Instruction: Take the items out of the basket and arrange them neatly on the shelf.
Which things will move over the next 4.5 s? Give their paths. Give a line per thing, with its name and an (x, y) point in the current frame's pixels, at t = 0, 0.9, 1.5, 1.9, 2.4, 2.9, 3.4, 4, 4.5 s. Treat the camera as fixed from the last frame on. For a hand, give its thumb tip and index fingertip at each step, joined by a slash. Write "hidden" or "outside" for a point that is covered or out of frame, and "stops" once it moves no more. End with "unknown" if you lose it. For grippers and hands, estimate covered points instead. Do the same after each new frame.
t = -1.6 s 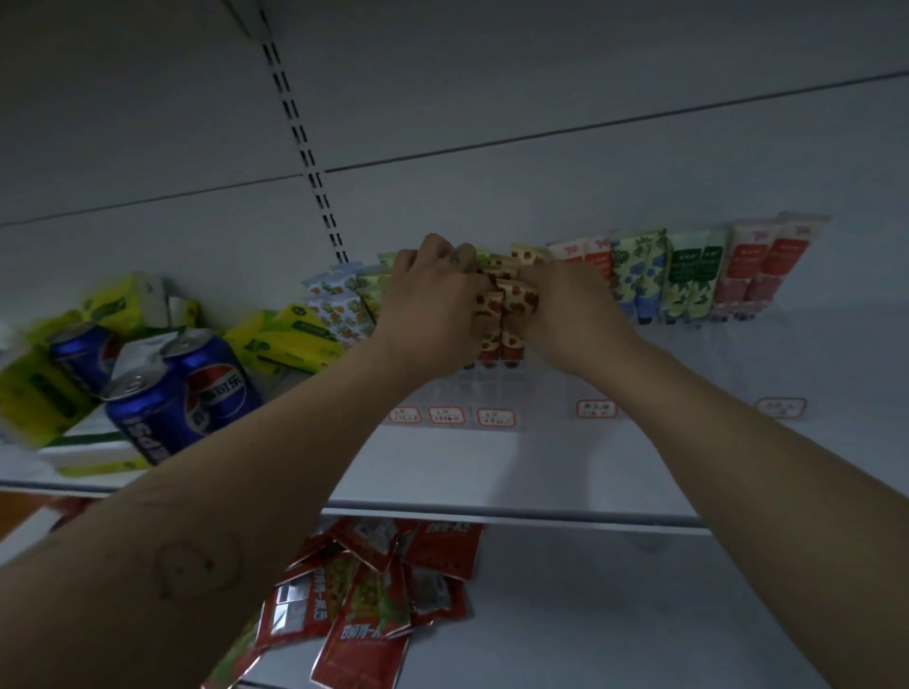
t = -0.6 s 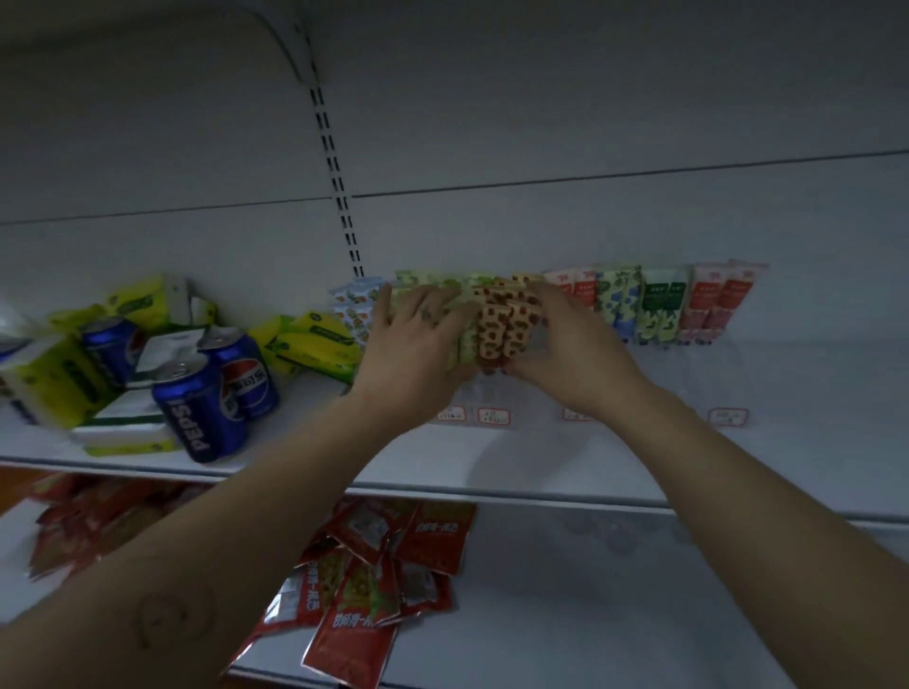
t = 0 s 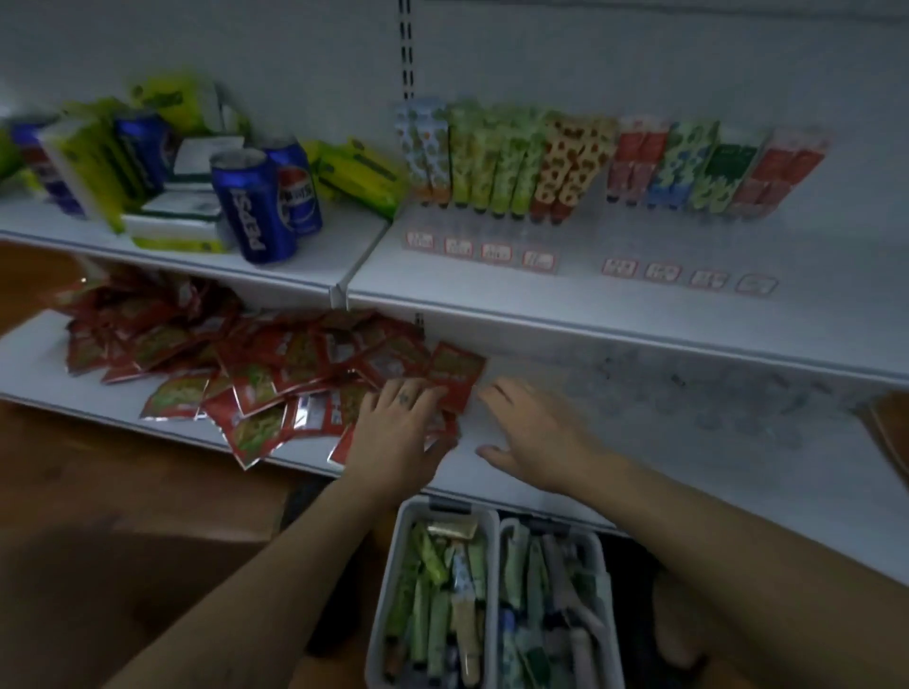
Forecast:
green leaf-patterned tube: hidden (410, 562) (402, 559) (384, 555) (401, 531) (381, 548) (374, 560) (369, 552) (415, 495)
green leaf-patterned tube: hidden hidden hidden hidden hidden hidden (430, 558) (419, 555) (465, 489)
left hand: (453, 443)/(441, 397) (434, 622)/(430, 606) (402, 561)/(393, 541) (388, 526)/(408, 541) (408, 506)/(429, 513) (395, 534)/(399, 542) (390, 541)/(399, 553) (381, 545)/(386, 545) (429, 491)/(434, 490)
right hand: (471, 447)/(472, 389) (450, 615)/(442, 582) (442, 581)/(427, 546) (423, 582)/(429, 560) (429, 575)/(430, 563) (468, 585)/(470, 559) (395, 580)/(399, 571) (410, 572)/(412, 568) (461, 488)/(448, 474)

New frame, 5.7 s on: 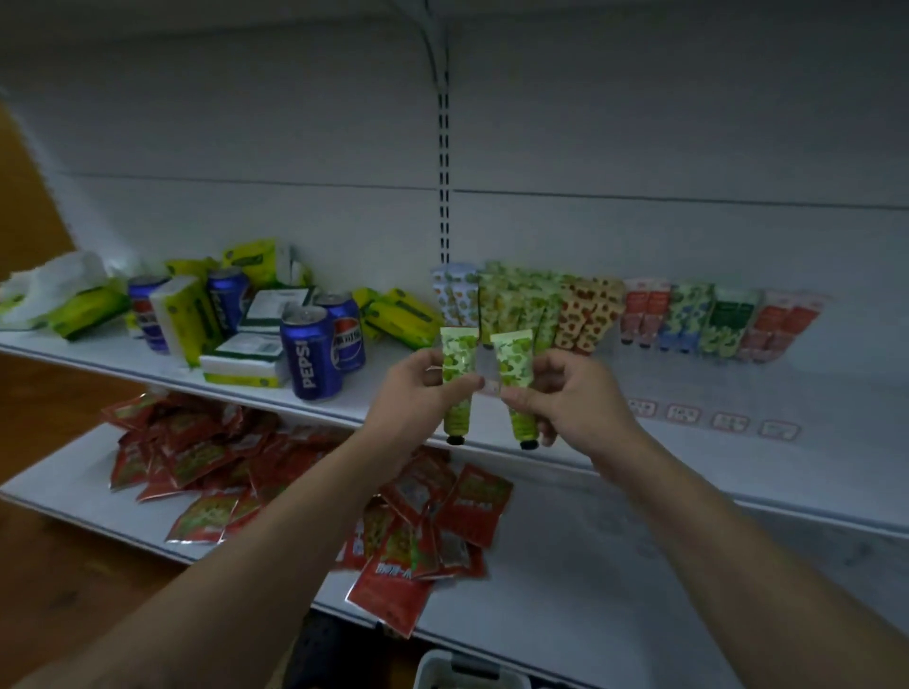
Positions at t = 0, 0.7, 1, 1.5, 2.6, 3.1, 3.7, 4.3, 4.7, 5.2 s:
green leaf-patterned tube: (457, 384) (503, 321) (516, 333) (522, 331) (517, 331) (518, 335) stops
green leaf-patterned tube: (518, 386) (552, 307) (549, 330) (549, 333) (541, 333) (540, 339) stops
left hand: (482, 373)/(472, 364) (512, 322)/(494, 306) (522, 330)/(517, 310) (527, 325)/(522, 314) (526, 325)/(520, 315) (514, 324)/(519, 312) (524, 306)/(519, 310) (522, 310)/(522, 316) (518, 346)/(519, 304) (494, 528)/(496, 479)
right hand: (500, 387)/(520, 378) (539, 293)/(552, 286) (546, 314)/(550, 297) (545, 314)/(551, 313) (533, 317)/(539, 315) (533, 324)/(543, 324) (552, 308)/(553, 314) (556, 306)/(555, 311) (539, 347)/(549, 296) (515, 534)/(517, 466)

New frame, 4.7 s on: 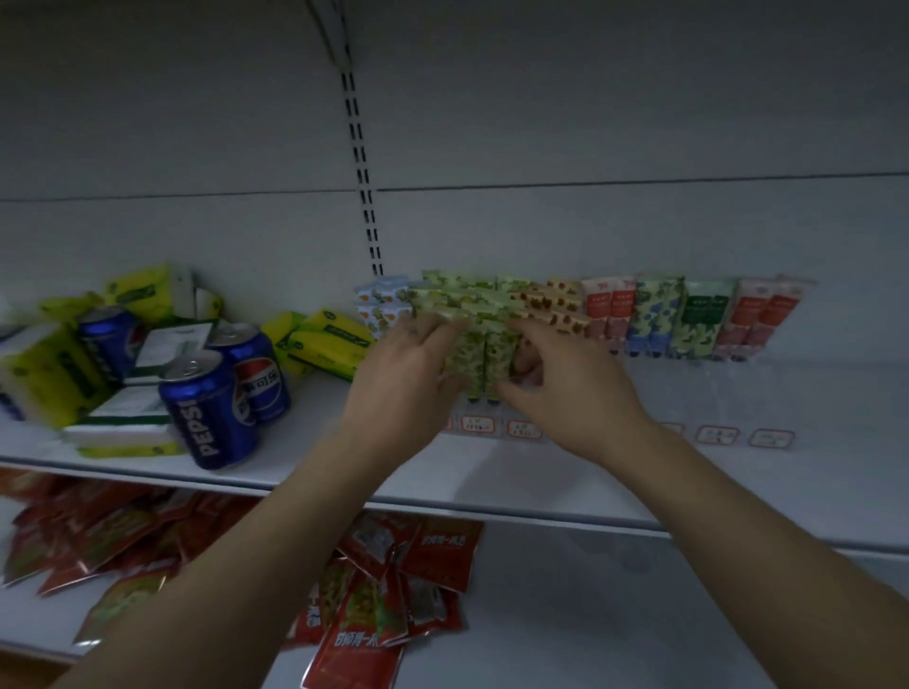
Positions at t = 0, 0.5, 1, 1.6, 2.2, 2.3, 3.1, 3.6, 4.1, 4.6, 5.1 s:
yellow-green patterned tube: hidden hidden hidden hidden outside outside (426, 587) (405, 377) (421, 342) (423, 351) (426, 351)
yellow-green patterned tube: hidden hidden hidden hidden hidden outside (470, 580) (471, 371) (452, 335) (448, 351) (455, 351)
left hand: (465, 376)/(461, 325) (455, 619)/(454, 547) outside outside outside outside (435, 604)/(441, 608) (408, 373)/(385, 344) (417, 337)/(415, 315) (423, 334)/(421, 320) (425, 329)/(415, 328)
right hand: (489, 378)/(496, 312) (483, 619)/(478, 526) outside outside outside outside (452, 608)/(436, 596) (444, 378)/(457, 362) (427, 327)/(430, 297) (436, 337)/(434, 314) (430, 331)/(444, 322)

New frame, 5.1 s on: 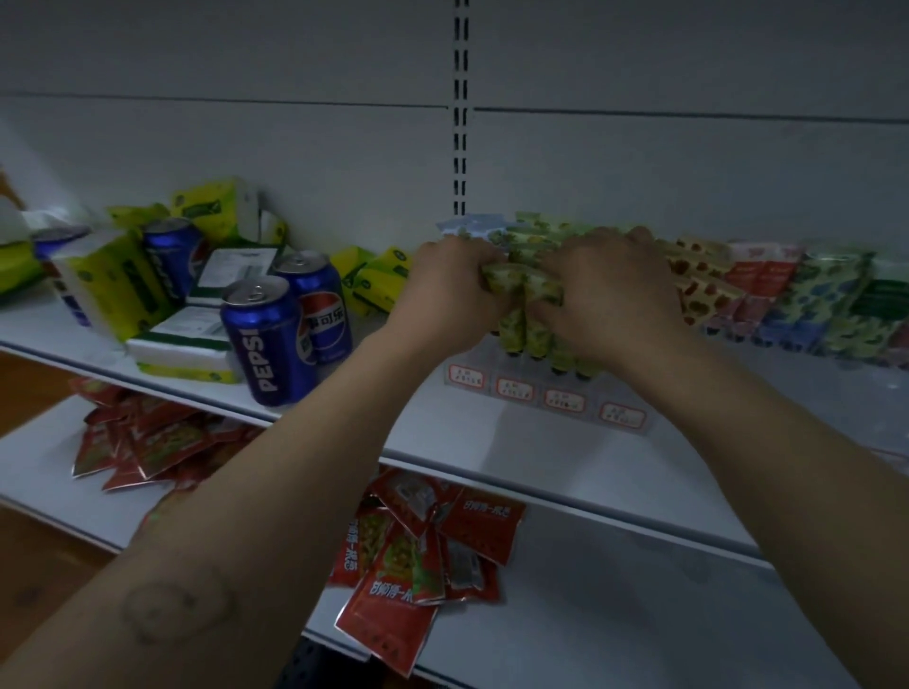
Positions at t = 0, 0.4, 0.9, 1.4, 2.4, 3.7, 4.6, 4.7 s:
yellow-green patterned tube: (508, 308) (510, 311) (510, 311) (510, 312) (513, 312) (509, 330) stops
yellow-green patterned tube: (540, 313) (541, 315) (539, 316) (540, 316) (542, 317) (535, 341) stops
left hand: (525, 281)/(509, 279) (517, 293)/(514, 272) (519, 294)/(512, 279) (516, 295)/(515, 275) (516, 304)/(519, 255) outside outside outside
right hand: (530, 285)/(545, 276) (532, 293)/(531, 279) (531, 292)/(554, 293) (539, 292)/(557, 293) (552, 289)/(551, 263) outside outside outside

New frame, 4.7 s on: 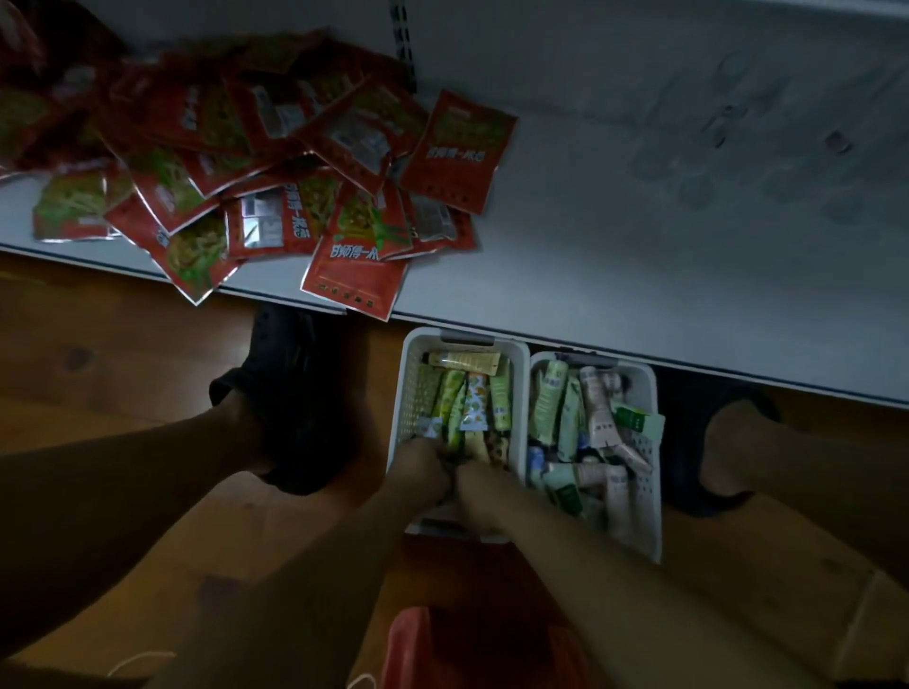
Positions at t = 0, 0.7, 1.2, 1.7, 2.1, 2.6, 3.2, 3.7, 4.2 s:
light blue and orange tube: (429, 432) (407, 407) (388, 352) hidden hidden hidden outside outside outside
light blue and orange tube: hidden (440, 492) (450, 367) (512, 17) hidden hidden hidden outside outside
left hand: (444, 469)/(447, 461) (417, 421)/(389, 348) (412, 362)/(401, 323) outside unknown
right hand: (463, 506)/(460, 499) (464, 493)/(458, 474) (424, 375)/(431, 384) (435, 22)/(400, 80) unknown

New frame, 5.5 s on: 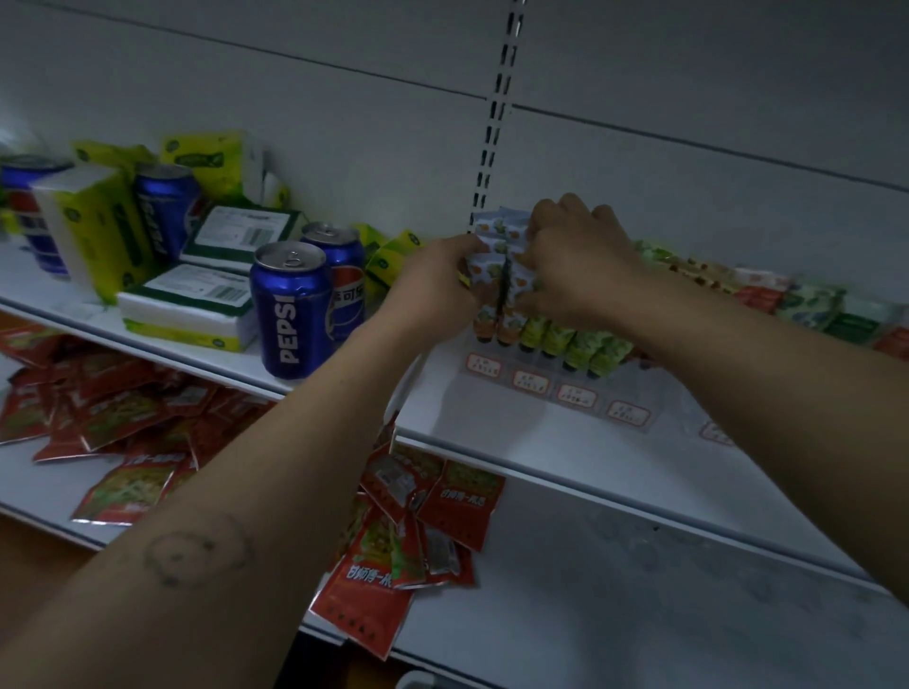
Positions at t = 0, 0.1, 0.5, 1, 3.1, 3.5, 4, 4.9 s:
light blue and orange tube: (517, 300) (515, 300) (513, 300) (498, 298) (498, 298) (498, 298) (498, 298) hidden
light blue and orange tube: hidden hidden hidden hidden outside outside (449, 678) (481, 285)
light blue and orange tube: hidden hidden hidden hidden outside outside (537, 675) (556, 307)
left hand: (491, 283)/(496, 259) (491, 281)/(497, 258) (487, 291)/(497, 243) (512, 498)/(525, 418) outside outside (493, 665)/(465, 676) (491, 291)/(477, 270)
right hand: (514, 291)/(534, 267) (514, 289)/(535, 267) (531, 293)/(536, 241) (551, 538)/(588, 438) outside outside (536, 649)/(549, 666) (554, 283)/(565, 265)

